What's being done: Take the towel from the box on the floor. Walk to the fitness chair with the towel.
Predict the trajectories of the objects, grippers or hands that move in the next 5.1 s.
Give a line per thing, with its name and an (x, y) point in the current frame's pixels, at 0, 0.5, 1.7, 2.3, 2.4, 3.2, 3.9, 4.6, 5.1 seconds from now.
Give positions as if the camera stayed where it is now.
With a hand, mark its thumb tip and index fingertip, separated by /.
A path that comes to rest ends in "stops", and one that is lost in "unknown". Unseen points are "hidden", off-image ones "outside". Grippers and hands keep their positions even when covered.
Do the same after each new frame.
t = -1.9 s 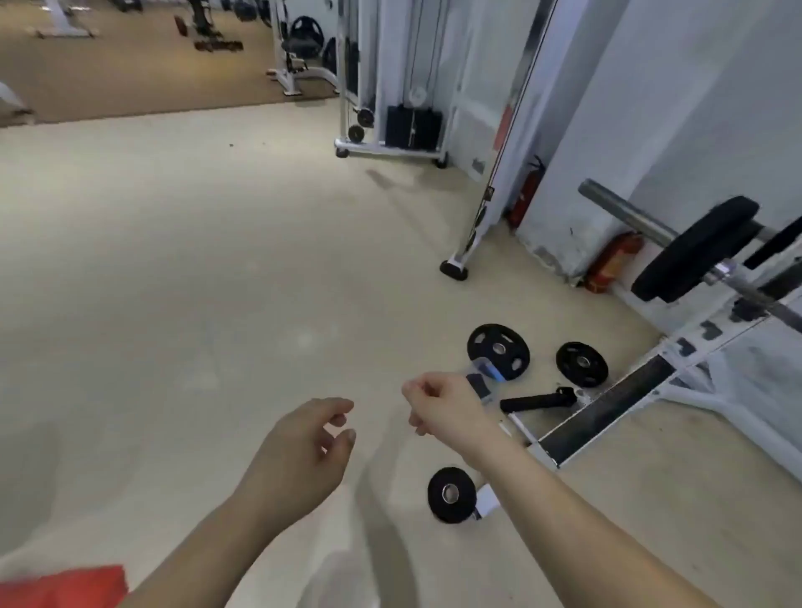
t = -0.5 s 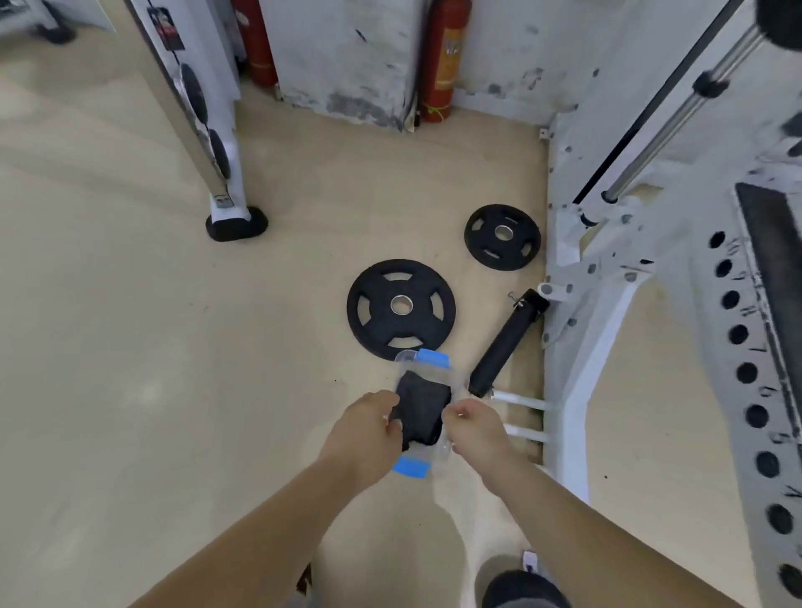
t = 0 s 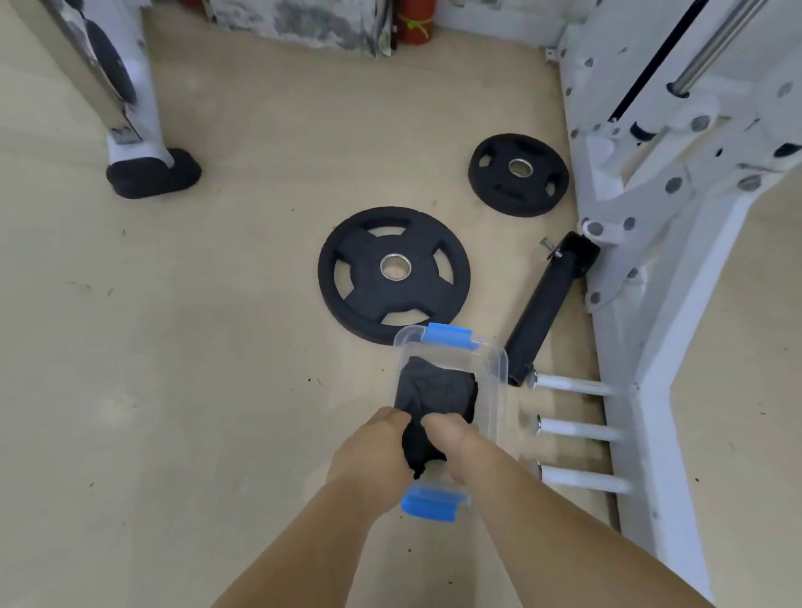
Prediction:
dark gray towel with green underside: (436, 401) (456, 369) hidden hidden hidden hidden hidden hidden hidden
left hand: (394, 456)/(405, 427) (448, 419)/(435, 354) unknown
right hand: (430, 426)/(443, 430) (472, 367)/(453, 356) unknown

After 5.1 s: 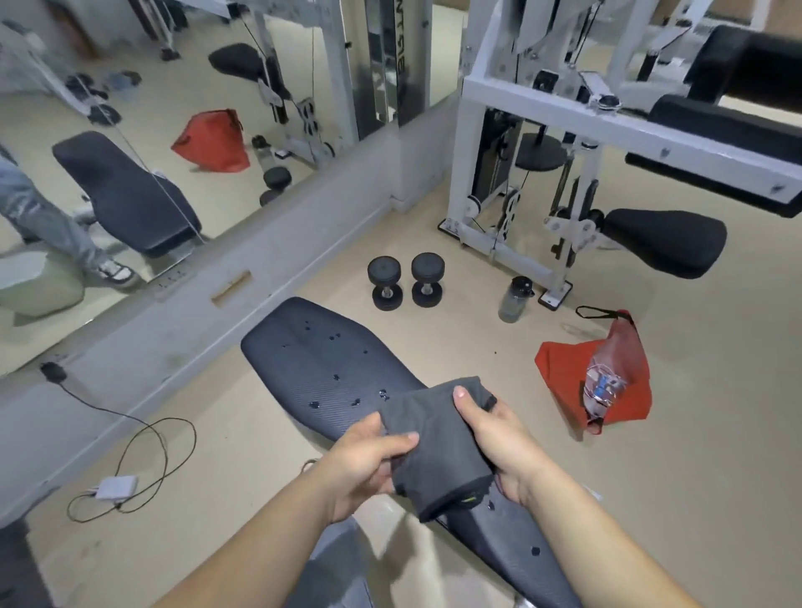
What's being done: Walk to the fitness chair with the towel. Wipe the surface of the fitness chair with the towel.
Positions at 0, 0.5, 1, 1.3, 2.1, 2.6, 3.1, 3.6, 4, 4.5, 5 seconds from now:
dark gray towel with green underside: (437, 448) (309, 348) (346, 332) (351, 340) (333, 324) (294, 329) (267, 359) (269, 334) (323, 329) (347, 353) (316, 391)
left hand: (419, 438)/(422, 421) (285, 339)/(287, 337) (309, 357)/(308, 356) (312, 364)/(313, 362) (270, 369)/(271, 359) (265, 366)/(259, 351) (244, 369)/(247, 354) (242, 370)/(245, 356) (265, 371)/(267, 364) (290, 375)/(296, 371) (288, 380)/(297, 377)
right hand: (454, 390)/(442, 401) (312, 334)/(316, 336) (342, 346)/(351, 340) (344, 350)/(354, 334) (326, 331)/(343, 320) (291, 340)/(297, 321) (263, 375)/(265, 350) (267, 347)/(270, 325) (319, 341)/(327, 322) (348, 368)/(351, 346) (311, 405)/(318, 380)

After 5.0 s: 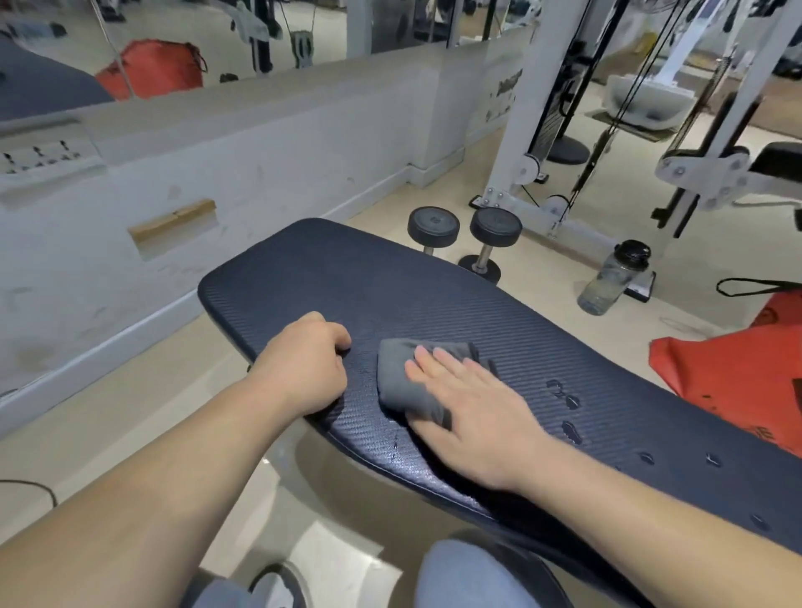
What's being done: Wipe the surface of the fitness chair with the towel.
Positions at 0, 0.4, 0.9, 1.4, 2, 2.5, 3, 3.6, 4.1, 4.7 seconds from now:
dark gray towel with green underside: (416, 376) (383, 386) (382, 303) (381, 282) (431, 349) (456, 350) (612, 403) (512, 386) (485, 384) (634, 502)
left hand: (331, 354)/(351, 350) (305, 357)/(329, 356) (278, 342)/(301, 337) (295, 332)/(310, 322) (395, 350)/(422, 335) (476, 387)/(471, 339) (619, 436)/(631, 400) (489, 404)/(506, 374) (485, 412)/(484, 382) (608, 583)/(630, 526)
right hand: (411, 411)/(410, 352) (359, 443)/(367, 380) (347, 327)/(369, 288) (361, 305)/(377, 271) (412, 393)/(410, 329) (649, 374)/(668, 414) (672, 404)/(650, 401) (652, 399)/(638, 401) (669, 399)/(657, 392) (750, 422)/(719, 409)

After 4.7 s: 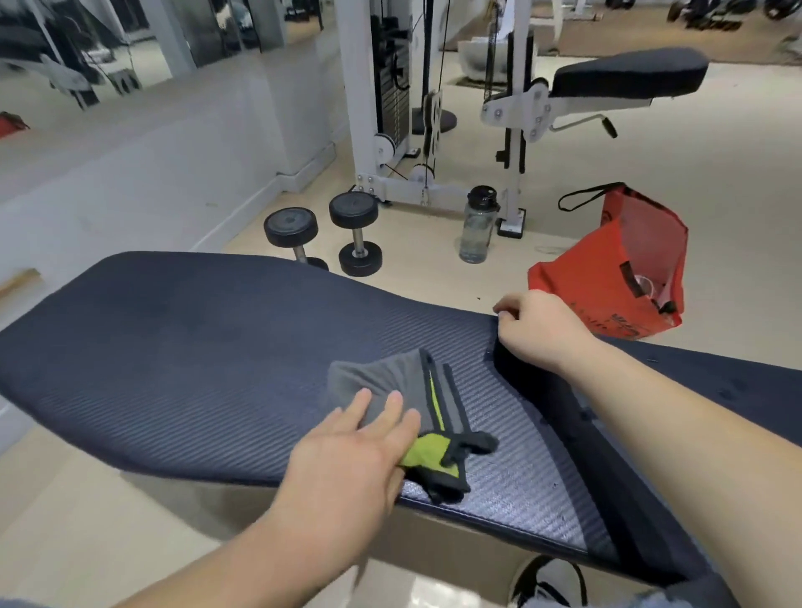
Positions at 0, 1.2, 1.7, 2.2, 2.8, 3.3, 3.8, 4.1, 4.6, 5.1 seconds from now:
dark gray towel with green underside: (407, 416) (550, 384) (478, 452) (372, 410) (405, 320) (466, 390) (520, 418) (535, 394) (594, 409) (647, 417)
left hand: (388, 495)/(407, 438) (542, 409)/(569, 370) (414, 504)/(465, 460) (341, 446)/(381, 394) (287, 356)/(313, 332) (397, 360)/(438, 334) (503, 448)/(516, 366) (549, 431)/(559, 375) (588, 455)/(607, 412) (610, 438)/(644, 414)
right hand: (509, 313)/(497, 310) (556, 302)/(558, 324) (488, 322)/(484, 328) (394, 360)/(388, 362) (413, 346)/(417, 310) (513, 425)/(480, 400) (534, 410)/(523, 386) (727, 397)/(707, 398) (775, 384)/(768, 360) outside

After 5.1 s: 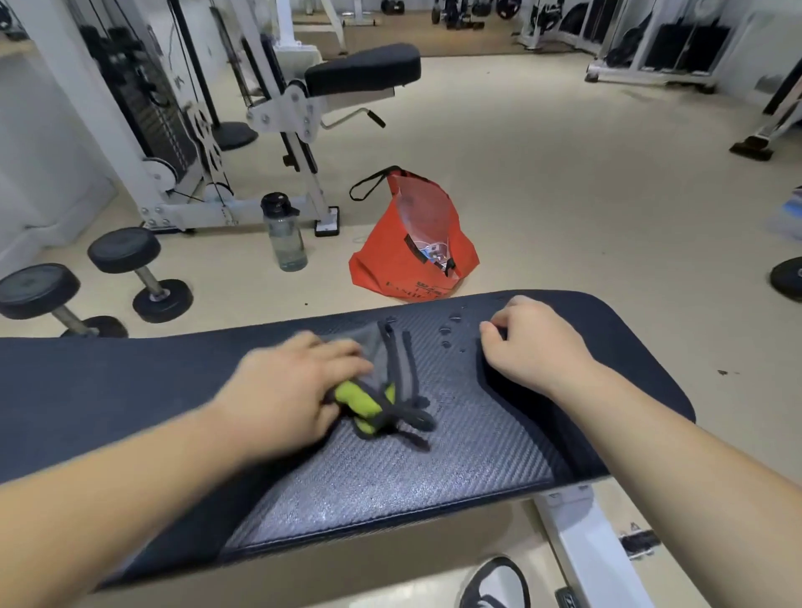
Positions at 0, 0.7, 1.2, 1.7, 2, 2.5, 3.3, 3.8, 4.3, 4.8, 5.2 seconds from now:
dark gray towel with green underside: (370, 379) (472, 439) (506, 425) (578, 323) (603, 386) (406, 395) (544, 336) (414, 363) (569, 314) (530, 446) (502, 416)
left hand: (337, 412)/(371, 376) (431, 492)/(462, 456) (457, 439)/(503, 415) (551, 332)/(582, 307) (591, 413)/(607, 376) (385, 421)/(391, 389) (546, 367)/(558, 331) (432, 396)/(423, 351) (583, 337)/(574, 313) (494, 487)/(511, 452) (523, 382)/(528, 388)
right hand: (489, 324)/(496, 353) (605, 334)/(586, 321) (636, 325)/(614, 341) (657, 318)/(645, 346) (652, 297)/(630, 304) (524, 317)/(512, 320) (581, 301)/(568, 300) (583, 319)/(574, 314) (634, 318)/(627, 313) (585, 338)/(583, 359) (560, 386)/(505, 362)

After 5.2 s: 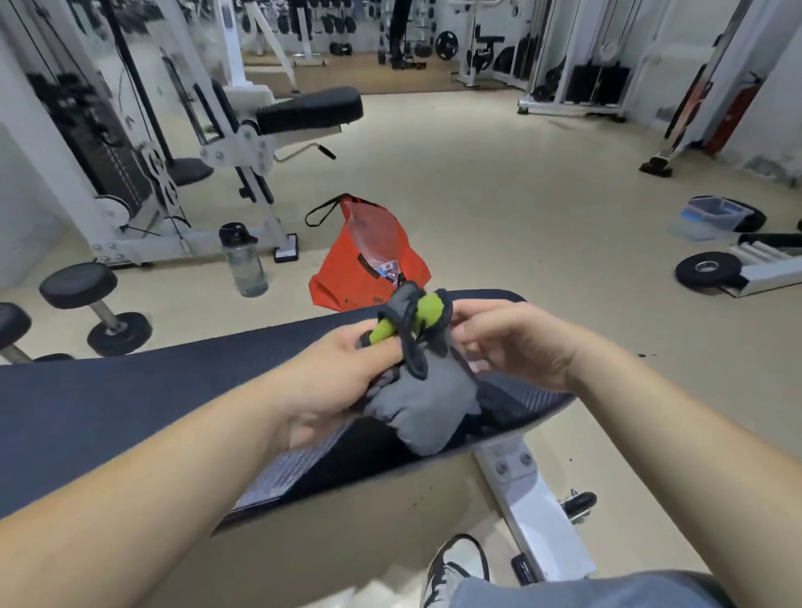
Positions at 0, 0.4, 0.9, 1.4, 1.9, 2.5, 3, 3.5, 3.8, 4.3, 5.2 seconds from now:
dark gray towel with green underside: (417, 374) (462, 375) (517, 315) (428, 308) (503, 348) (410, 307) (311, 371) (357, 412) (339, 363) (338, 345) (90, 415)
left hand: (425, 342)/(436, 351) (401, 375)/(393, 347) (388, 368)/(378, 349) (387, 366)/(379, 334) (380, 374)/(372, 333) (239, 412)/(245, 376) (213, 414)/(239, 381) (222, 428)/(254, 384) (240, 440)/(269, 393) (377, 390)/(383, 349) (119, 455)/(134, 403)
right hand: (457, 346)/(421, 335) (476, 351)/(493, 315) (473, 319)/(487, 299) (404, 327)/(400, 300) (457, 365)/(472, 334) (370, 319)/(382, 296) (298, 411)/(290, 365) (303, 456)/(326, 393) (311, 388)/(311, 358) (378, 323)/(374, 322) (223, 343)/(228, 335)

